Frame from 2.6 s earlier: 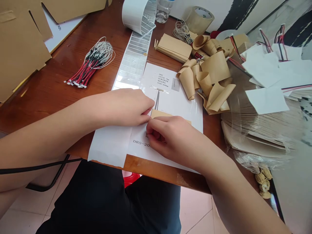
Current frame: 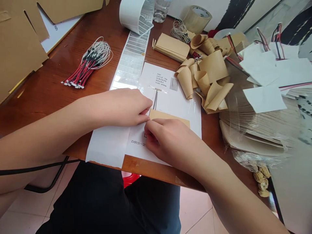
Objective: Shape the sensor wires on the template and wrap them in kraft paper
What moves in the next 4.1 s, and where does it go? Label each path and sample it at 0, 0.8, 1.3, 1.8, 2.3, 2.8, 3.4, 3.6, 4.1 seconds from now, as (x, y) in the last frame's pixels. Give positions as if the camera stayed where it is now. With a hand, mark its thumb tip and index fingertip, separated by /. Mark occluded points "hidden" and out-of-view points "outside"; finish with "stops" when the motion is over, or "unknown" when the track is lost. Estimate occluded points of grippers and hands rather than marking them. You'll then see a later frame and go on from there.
flat kraft paper sheet: (163, 116) (164, 116) (151, 122) (154, 124) (155, 112) (155, 113) (156, 112) (157, 113) (165, 117)
right hand: (153, 134)/(153, 141) (152, 136)/(152, 141) (158, 130)/(158, 133) (159, 123)/(162, 126) (153, 130)/(156, 134) (151, 133)/(156, 137) (153, 132)/(156, 137) (152, 132)/(154, 138) (151, 134)/(151, 138)

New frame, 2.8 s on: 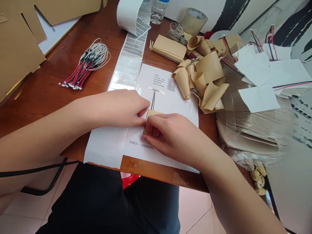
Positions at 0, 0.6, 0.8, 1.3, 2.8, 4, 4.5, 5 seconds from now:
flat kraft paper sheet: (153, 113) (154, 113) (154, 113) (163, 117) (153, 117) (154, 115) stops
left hand: (144, 121)/(134, 119) (144, 120)/(135, 120) (143, 120)/(135, 119) (141, 120)/(135, 119) (149, 124)/(134, 119) (142, 124)/(135, 121) (141, 126)/(135, 122) (141, 123)/(134, 121)
right hand: (149, 134)/(154, 137) (151, 132)/(154, 137) (150, 133)/(152, 138) (149, 134)/(149, 138) (157, 130)/(156, 136) (151, 133)/(152, 137) stops

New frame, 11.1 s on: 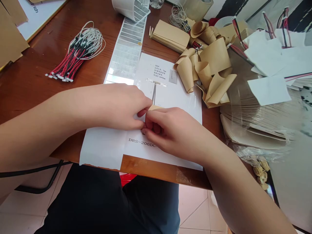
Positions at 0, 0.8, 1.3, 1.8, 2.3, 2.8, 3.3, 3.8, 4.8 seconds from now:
flat kraft paper sheet: (156, 108) (152, 125) (154, 107) (155, 108) (152, 109) (158, 112) (161, 114) (160, 113) (163, 115)
right hand: (150, 130)/(156, 134) (158, 124)/(158, 127) (152, 130)/(153, 133) (150, 132)/(152, 134) (153, 128)/(152, 131) (150, 134)/(151, 139) (152, 132)/(154, 138) stops

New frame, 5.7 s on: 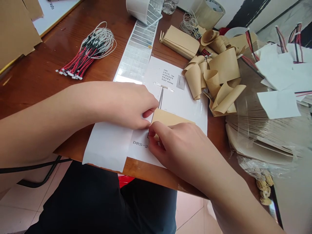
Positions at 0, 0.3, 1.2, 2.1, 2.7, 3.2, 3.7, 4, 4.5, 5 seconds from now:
flat kraft paper sheet: (169, 120) (171, 121) (164, 116) (163, 116) (164, 116) (164, 117) (166, 117) stops
right hand: (157, 136)/(157, 140) (157, 137)/(157, 143) (163, 131)/(162, 134) (161, 136)/(162, 140) (159, 135)/(161, 141) (160, 134)/(162, 142) (157, 136)/(158, 142) stops

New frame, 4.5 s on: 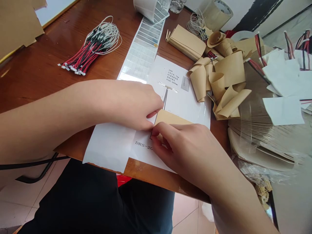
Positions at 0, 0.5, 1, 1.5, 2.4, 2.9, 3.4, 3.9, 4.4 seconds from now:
flat kraft paper sheet: (171, 120) (171, 119) (172, 121) (172, 118) (164, 123) (168, 117) (167, 116) (167, 117) (161, 119)
left hand: (150, 122)/(143, 121) (150, 122)/(142, 121) (149, 122)/(142, 120) (150, 124)/(143, 119) (153, 131)/(143, 119) (154, 131)/(143, 120) (154, 134)/(147, 120) (152, 133)/(145, 122) (147, 134)/(145, 125)
right hand: (160, 135)/(161, 143) (162, 137)/(162, 143) (163, 137)/(163, 145) (162, 135)/(162, 139) (171, 132)/(175, 139) (165, 138)/(161, 142) (162, 138)/(161, 144) (162, 138)/(159, 144) (167, 134)/(164, 140)

